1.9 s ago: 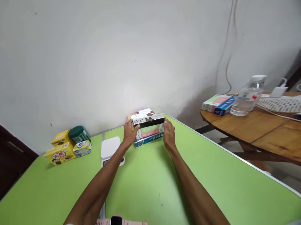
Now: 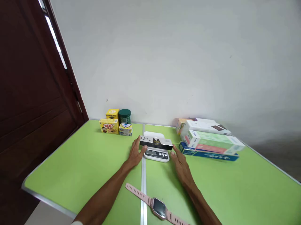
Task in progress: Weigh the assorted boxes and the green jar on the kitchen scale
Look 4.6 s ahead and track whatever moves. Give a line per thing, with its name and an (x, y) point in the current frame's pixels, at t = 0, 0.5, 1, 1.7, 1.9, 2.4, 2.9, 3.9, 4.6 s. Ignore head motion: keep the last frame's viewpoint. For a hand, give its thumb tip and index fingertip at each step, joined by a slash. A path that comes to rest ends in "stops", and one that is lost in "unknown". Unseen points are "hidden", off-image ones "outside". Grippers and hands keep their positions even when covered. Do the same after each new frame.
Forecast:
black and white toothpaste box: (156, 143) (117, 138) (108, 136) stops
light green toothpaste box: (215, 141) (215, 141) (215, 141) (215, 141) (215, 141) (214, 138) (215, 135) (156, 140) (156, 140)
left hand: (145, 146)/(141, 136) (109, 137)/(107, 133) (103, 137)/(98, 132) (103, 136)/(91, 131) (125, 139)/(116, 129) (207, 142)/(187, 129) (208, 140)/(190, 125) (133, 138)/(129, 133) (142, 145)/(135, 135)
right hand: (171, 152)/(170, 144) (126, 145)/(128, 137) (112, 141)/(116, 133) (178, 146)/(178, 138) (246, 148)/(249, 144) (249, 149)/(248, 144) (248, 147)/(237, 140) (180, 150)/(177, 145) (172, 150)/(172, 144)

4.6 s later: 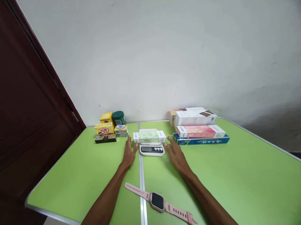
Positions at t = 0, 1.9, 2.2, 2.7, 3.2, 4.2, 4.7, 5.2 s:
light green toothpaste box: (150, 136) (103, 136) stops
pink toothpaste box: (200, 131) (200, 131) (200, 131) (200, 131) (199, 131) (151, 135) (151, 135) (143, 132)
left hand: (137, 144)/(130, 135) (97, 139)/(94, 137) (96, 138)/(84, 138) (176, 146)/(163, 130) unknown
right hand: (165, 144)/(166, 137) (106, 140)/(112, 133) (132, 147)/(132, 138) (235, 141)/(237, 136) (231, 135)/(222, 130) (176, 141)/(172, 140) (168, 142)/(171, 137) (154, 141)/(159, 132)

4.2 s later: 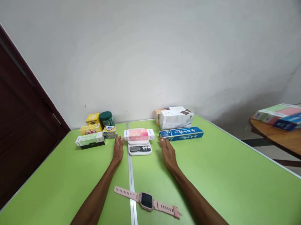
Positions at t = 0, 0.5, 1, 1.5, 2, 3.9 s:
pink toothpaste box: (139, 134) (139, 134) (131, 133) (91, 132) (90, 134) (89, 135)
left hand: (123, 138)/(119, 134) (126, 141)/(120, 135) (122, 141)/(116, 134) (82, 137)/(77, 135) (84, 138)/(73, 139) (98, 140)/(86, 138)
right hand: (162, 139)/(158, 138) (155, 141)/(157, 135) (142, 141)/(146, 132) (99, 136)/(104, 128) (97, 139)/(102, 130) unknown

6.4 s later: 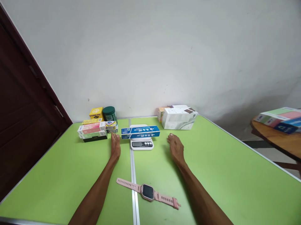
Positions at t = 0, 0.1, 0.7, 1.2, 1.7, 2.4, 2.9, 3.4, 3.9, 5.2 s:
blue toothpaste box: (141, 132) (141, 132) (134, 133) (93, 144) stops
large white box with brown squares: (179, 119) (179, 119) (179, 119) (179, 119) (179, 119) (179, 119) (181, 117) (168, 117) (140, 124) (140, 124)
left hand: (117, 135)/(113, 131) (120, 136)/(114, 131) (120, 139)/(114, 133) (81, 147)/(77, 145) (83, 147)/(71, 144) (170, 126)/(153, 117) unknown

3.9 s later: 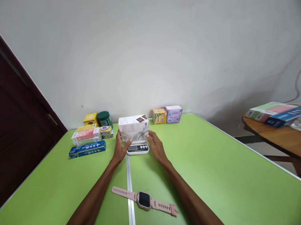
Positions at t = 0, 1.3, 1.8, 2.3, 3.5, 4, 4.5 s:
large white box with brown squares: (134, 128) (134, 128) (97, 145) (83, 153) stops
orange tissue pack: (159, 116) (159, 116) (159, 116) (159, 116) (162, 115) (166, 120) (173, 136)
purple tissue pack: (174, 114) (174, 114) (174, 114) (174, 114) (174, 114) (182, 123) (193, 135)
left hand: (131, 139)/(121, 128) (125, 131)/(120, 124) (83, 154)/(83, 145) (74, 158)/(73, 153) (166, 121)/(153, 111) (169, 124)/(161, 118) (176, 144)/(165, 132)
right hand: (147, 135)/(145, 131) (144, 129)/(145, 125) (107, 154)/(111, 138) (89, 163)/(97, 146) unknown

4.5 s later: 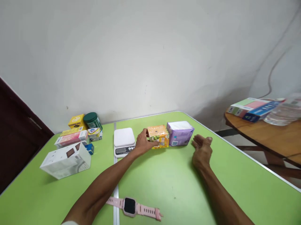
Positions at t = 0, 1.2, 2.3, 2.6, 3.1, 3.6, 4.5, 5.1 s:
orange tissue pack: (158, 137) (122, 135) (122, 135) (122, 135) (122, 135) (115, 140) (49, 211) (42, 188)
pink smartwatch: (129, 206) (129, 206) (129, 206) (139, 197) (140, 193) stops
left hand: (161, 144)/(151, 133) (106, 150)/(105, 146) (129, 182)/(124, 166) (146, 211)/(141, 196) (121, 142)/(110, 133) (120, 148)/(107, 133) (51, 222)/(43, 200) (48, 190)/(45, 177)
right hand: (209, 137)/(194, 135) (156, 149)/(158, 156) (156, 149)/(157, 156) (156, 147)/(156, 154) unknown

